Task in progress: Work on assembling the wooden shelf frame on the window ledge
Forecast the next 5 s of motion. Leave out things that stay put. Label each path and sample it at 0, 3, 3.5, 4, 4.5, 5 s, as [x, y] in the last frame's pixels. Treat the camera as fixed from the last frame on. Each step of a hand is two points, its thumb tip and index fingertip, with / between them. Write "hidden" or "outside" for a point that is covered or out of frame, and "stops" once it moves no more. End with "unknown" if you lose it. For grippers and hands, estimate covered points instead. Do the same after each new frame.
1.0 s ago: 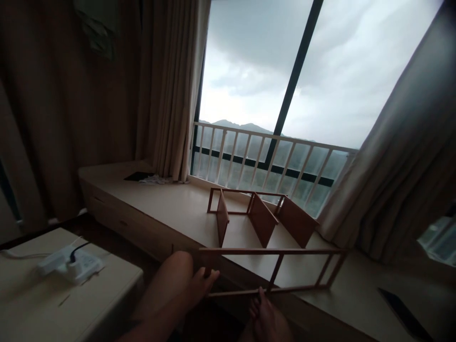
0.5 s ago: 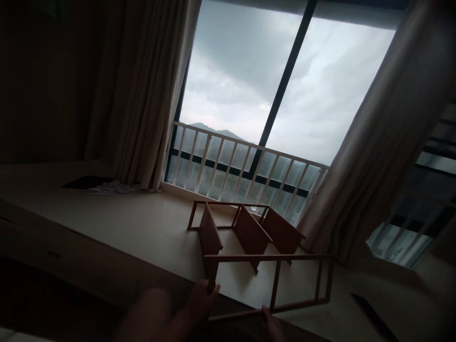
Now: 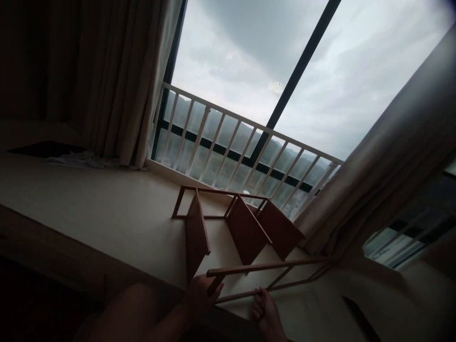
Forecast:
ladder-shaped wooden side frame: [281, 276] [261, 262] stops
small metal screw: hidden hidden hidden hidden [208, 308] [220, 285]

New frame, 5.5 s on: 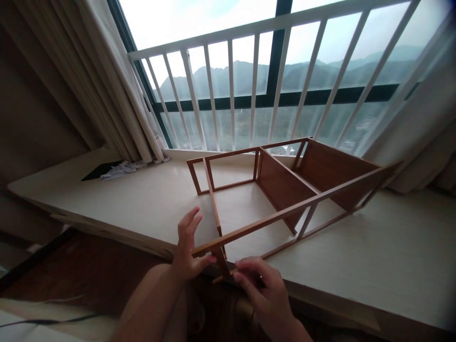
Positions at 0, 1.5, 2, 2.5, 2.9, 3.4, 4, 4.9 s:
ladder-shaped wooden side frame: [307, 221] hidden [284, 217] [284, 213] stops
small metal screw: [232, 272] [319, 209] [316, 206] [319, 202] [329, 202] [337, 199] [332, 197] [326, 197]
right hand: [238, 275]/[236, 270] [329, 211]/[318, 203] [324, 209]/[312, 204] [324, 204]/[313, 202] [335, 204]/[331, 203] [343, 201]/[335, 197] [339, 200]/[330, 195] [330, 198]/[325, 201]

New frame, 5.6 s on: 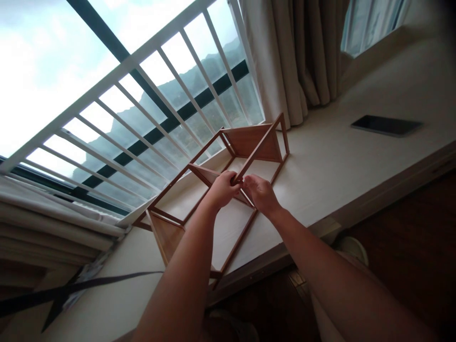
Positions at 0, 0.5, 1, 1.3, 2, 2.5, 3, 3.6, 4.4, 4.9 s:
metal hex key: hidden hidden [263, 180] [257, 188] [252, 185] [247, 184] stops
right hand: [247, 178]/[244, 189] [253, 185]/[251, 189] [264, 186]/[264, 180] [259, 191]/[263, 188] [254, 188]/[258, 184] [250, 186]/[254, 184] [248, 187]/[251, 185] [245, 182]/[250, 181] [254, 191]/[245, 180] [252, 190]/[250, 183]

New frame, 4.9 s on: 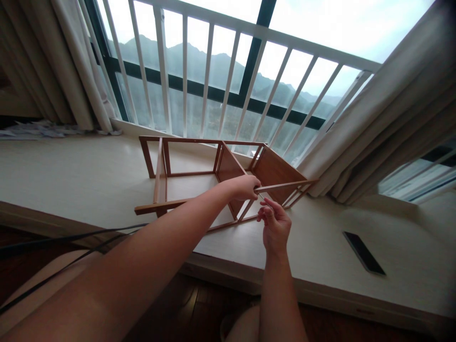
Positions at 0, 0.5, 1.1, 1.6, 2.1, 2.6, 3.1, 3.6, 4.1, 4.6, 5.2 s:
right hand: [266, 207]/[265, 200] [276, 200]/[267, 200] [271, 205]/[266, 201] [272, 204]/[267, 208] [273, 206]/[276, 204] [270, 208]/[274, 205] [268, 207]/[271, 204] [270, 206]/[269, 206] [272, 206]/[272, 206] [271, 205]/[270, 204] [271, 205]/[269, 203]

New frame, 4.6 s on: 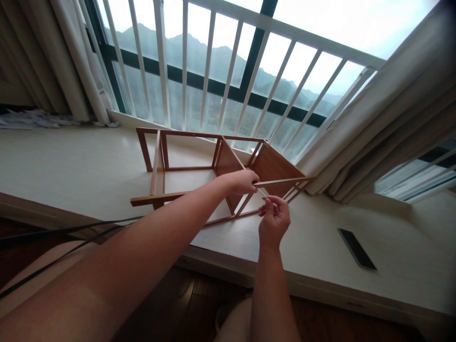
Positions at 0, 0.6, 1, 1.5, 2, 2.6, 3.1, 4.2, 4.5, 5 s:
metal hex key: [261, 192] [262, 193] [260, 193] [262, 193] [261, 194] [262, 194] [261, 191] [271, 192] [261, 194] [261, 191]
right hand: [268, 200]/[268, 199] [268, 200]/[266, 198] [267, 198]/[263, 204] [269, 200]/[268, 200] [268, 199]/[266, 199] [269, 200]/[266, 199] [268, 198]/[265, 195] [271, 195]/[257, 207] [265, 199]/[258, 209] [265, 196]/[258, 202]

